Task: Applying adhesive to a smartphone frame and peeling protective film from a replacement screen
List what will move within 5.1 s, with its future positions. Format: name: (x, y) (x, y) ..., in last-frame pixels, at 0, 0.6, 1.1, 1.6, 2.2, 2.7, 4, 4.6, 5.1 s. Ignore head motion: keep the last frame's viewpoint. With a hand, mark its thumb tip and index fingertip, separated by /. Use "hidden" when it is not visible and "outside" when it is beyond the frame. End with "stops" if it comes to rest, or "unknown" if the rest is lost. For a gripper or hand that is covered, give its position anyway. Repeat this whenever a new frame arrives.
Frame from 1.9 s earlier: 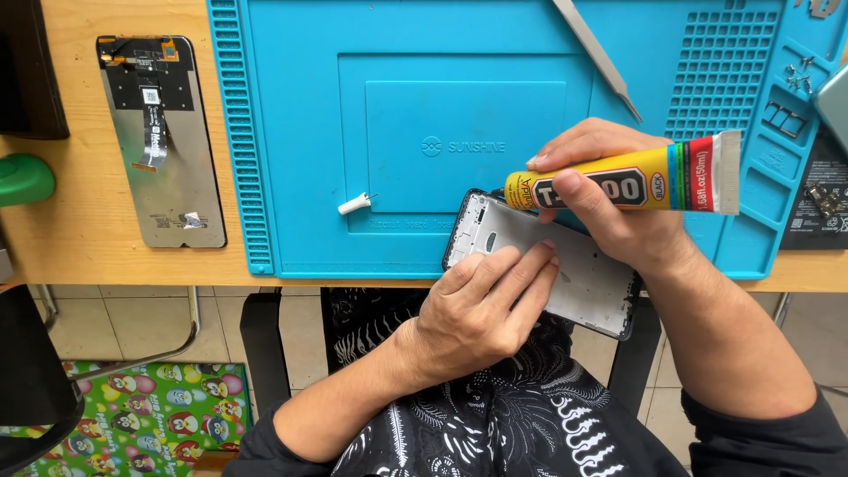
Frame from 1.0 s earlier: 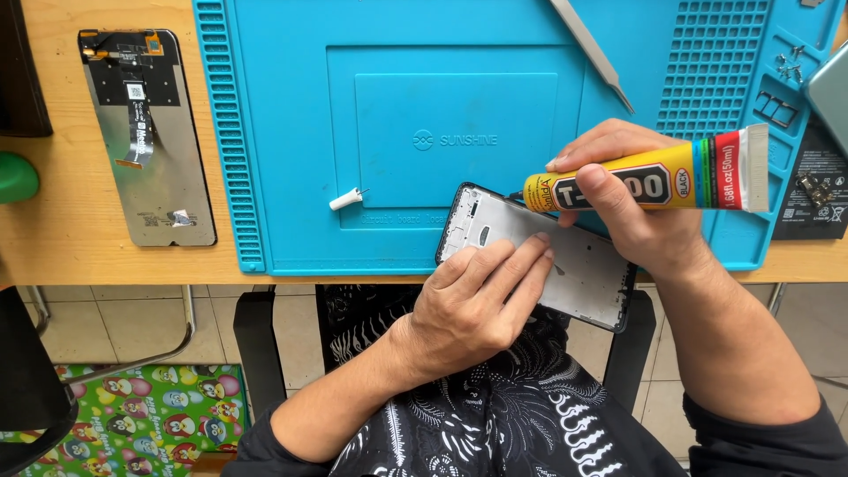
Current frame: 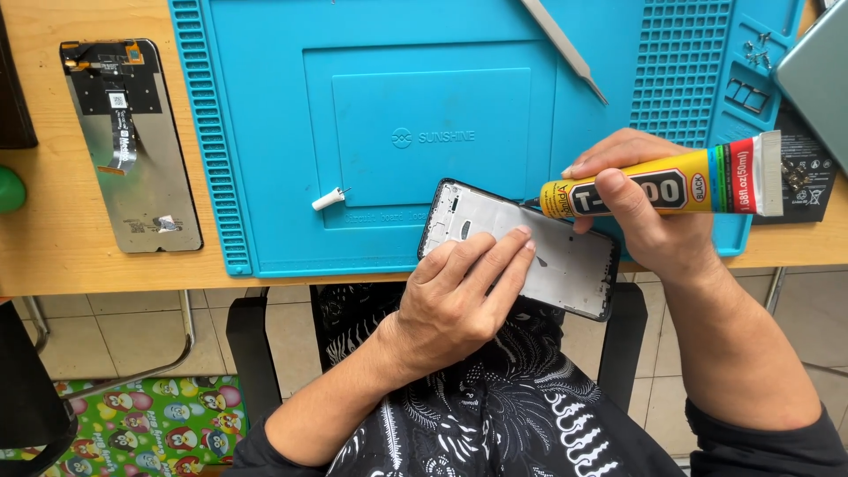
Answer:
smartphone frame: (522, 249) (524, 250) (526, 251) (526, 250) (525, 249) (524, 248) (525, 248) (533, 254) (641, 267)
yellow T-7000 glue tube: (660, 187) (689, 199) (712, 211) (728, 222) (751, 232) (768, 237) (737, 309) outside (798, 276)
left hand: (516, 260)/(528, 247) (523, 258)/(529, 251) (520, 257)/(530, 249) (522, 256)/(531, 249) (521, 254)/(531, 247) (521, 256)/(531, 247) (525, 252)/(532, 249) (525, 253)/(525, 271) (616, 378)/(585, 325)
right hand: (598, 174)/(575, 177) (630, 185)/(605, 190) (654, 195)/(629, 199) (667, 202)/(641, 207) (691, 210)/(662, 217) (709, 214)/(678, 220) (663, 262)/(668, 269) outside (733, 316)/outside

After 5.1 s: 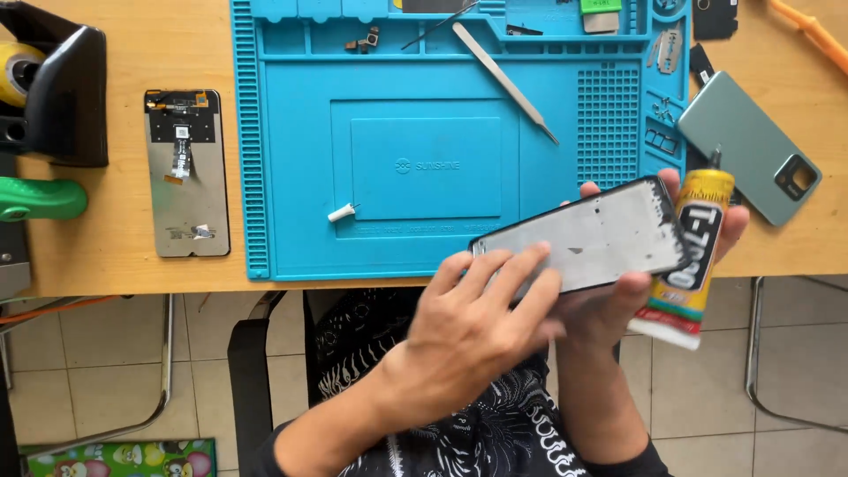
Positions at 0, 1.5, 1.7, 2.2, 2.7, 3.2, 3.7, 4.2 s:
smartphone frame: (580, 244) (478, 290) (475, 287) (475, 286) (476, 285) (474, 285) (475, 285) (478, 275)
yellow T-7000 glue tube: (692, 249) (535, 164) (535, 164) (533, 166) (538, 168) (543, 171) (542, 173) (553, 189)
left hand: (565, 321)/(541, 284) (451, 272)/(463, 282) (452, 268)/(464, 279) (455, 270)/(460, 282) (456, 265)/(458, 281) (458, 266)/(460, 280) (458, 267)/(460, 280) (462, 258)/(466, 278)
right hand: (649, 277)/(731, 217) (496, 170)/(483, 181) (487, 174)/(478, 184) (482, 172)/(476, 182) (488, 167)/(481, 180) (494, 170)/(487, 182) (494, 168)/(488, 182) (507, 179)/(497, 188)

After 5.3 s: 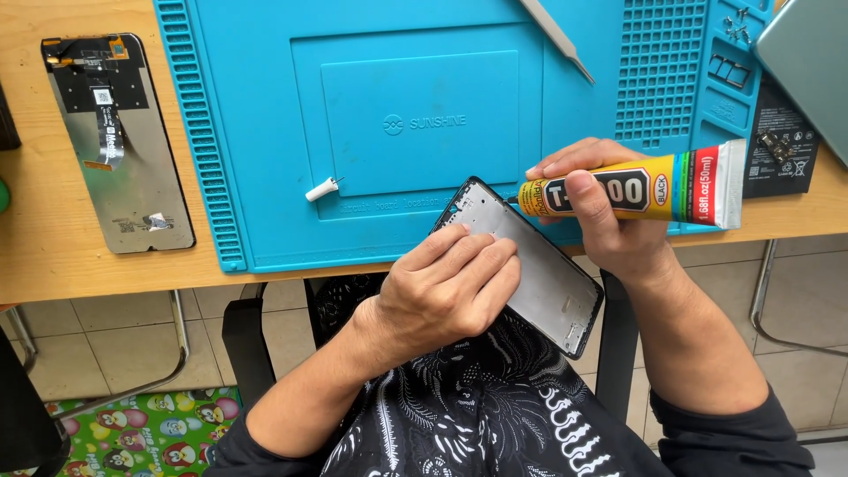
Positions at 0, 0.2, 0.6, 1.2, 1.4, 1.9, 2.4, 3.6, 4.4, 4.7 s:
yellow T-7000 glue tube: (625, 189) (634, 196) (647, 211) (665, 232) (672, 238) (683, 250) (700, 262) (734, 291) (741, 311) (741, 319)
right hand: (570, 174)/(548, 179) (577, 181)/(553, 183) (591, 192)/(569, 195) (609, 213)/(585, 214) (615, 218)/(590, 219) (629, 227)/(604, 228) (646, 239)/(618, 238) (678, 266)/(646, 262) (684, 278)/(656, 276) (685, 285)/(657, 281)

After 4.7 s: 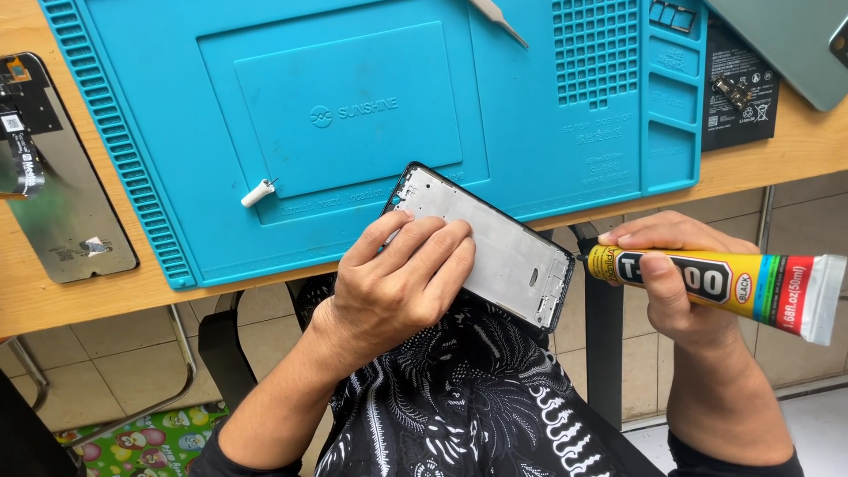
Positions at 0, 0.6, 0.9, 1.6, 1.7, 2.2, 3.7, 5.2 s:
smartphone frame: (480, 248) (417, 167) (417, 176) stops
yellow T-7000 glue tube: (705, 278) (847, 290) (821, 279) (817, 277) (803, 275) (673, 296) (677, 307) (102, 81)
white glue cap: (257, 193) (257, 193) (257, 193) (243, 205) (241, 206) (435, 330) (463, 330) (158, 190)
left hand: (455, 230)/(455, 257) (382, 151)/(392, 189) (368, 160)/(384, 201) (272, 212)/(254, 186) (255, 205)/(242, 188) (446, 339)/(436, 310) (479, 353)/(473, 321) outside
right hand: (644, 249)/(620, 248) outside/(797, 244) (801, 279)/(737, 235) (831, 311)/(753, 250) (822, 309)/(744, 248) (727, 341)/(618, 278) (676, 371)/(590, 287) (485, 321)/(466, 287)

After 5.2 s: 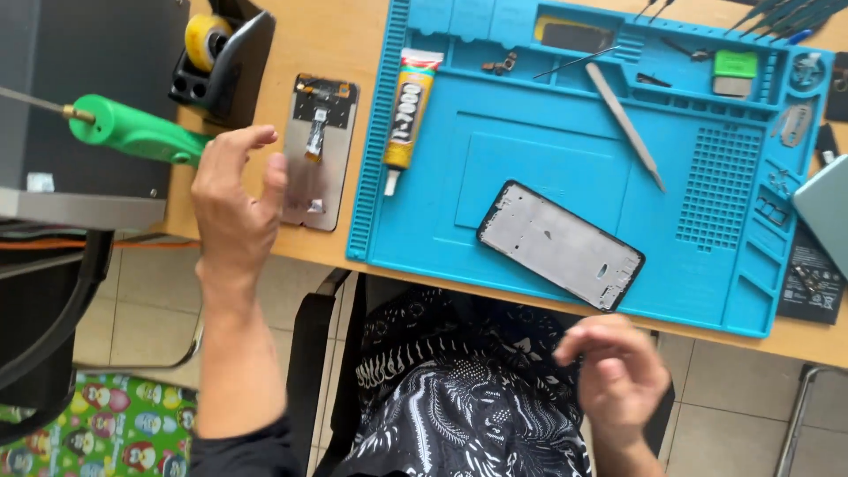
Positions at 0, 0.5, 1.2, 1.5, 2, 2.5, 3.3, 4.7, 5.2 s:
replacement phone screen: (318, 152) (314, 237) (441, 350) (457, 378) (478, 354) (440, 345) (439, 342) (310, 227) (342, 206)
left hand: (286, 159)/(277, 140) (313, 289)/(318, 291) (390, 406)/(372, 361) (447, 353)/(448, 323) (435, 311)/(427, 266) (447, 389)/(398, 352) (471, 389)/(413, 338) (258, 225)/(276, 227) (317, 182)/(280, 147)
right hand: (606, 362)/(590, 334) (480, 358)/(458, 348) (464, 372)/(464, 381) (483, 388)/(481, 397) (506, 365)/(499, 380) (478, 356)/(465, 386) (501, 359)/(511, 274) (571, 272)/(588, 197) (580, 275)/(577, 237)

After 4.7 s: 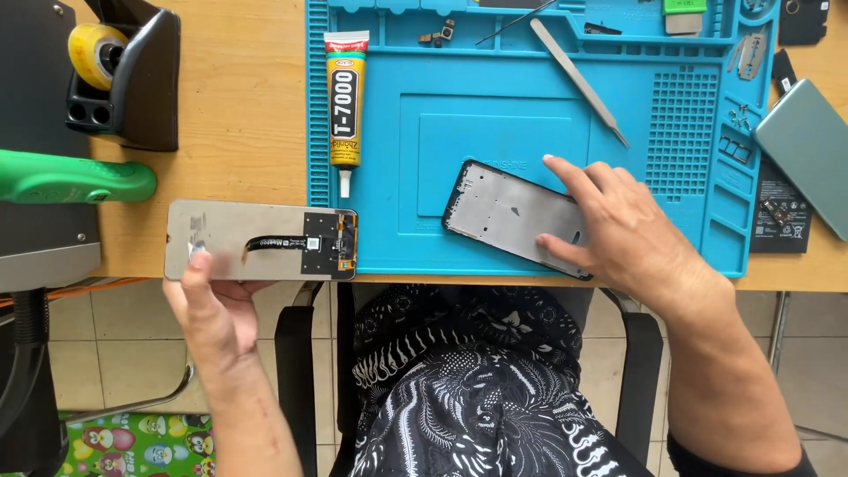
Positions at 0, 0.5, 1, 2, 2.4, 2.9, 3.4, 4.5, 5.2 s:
smartphone frame: (527, 220) (522, 221) (546, 186) (434, 223) (421, 228) (408, 218) (369, 321) (318, 247) (336, 265)
replacement phone screen: (261, 242) (290, 216) (299, 215) stops
metal tweezers: (579, 81) (579, 81) (579, 81) (579, 81) (579, 81) (579, 81) (579, 81) (700, 260) (551, 356)
left hand: (202, 251)/(225, 249) (255, 195)/(207, 163) (513, 293)/(484, 202) (435, 335)/(458, 220) (426, 345)/(463, 232) (451, 343)/(410, 212) (445, 379)/(406, 243) (349, 364)/(399, 225) (381, 406)/(442, 248)
right hand: (542, 244)/(547, 164) (551, 245)/(542, 206) (553, 220)/(559, 175) (528, 308)/(533, 249) (461, 346)/(461, 311) (459, 336)/(451, 321) (472, 380)/(449, 343) (714, 240)/(720, 255) (537, 364)/(523, 344)

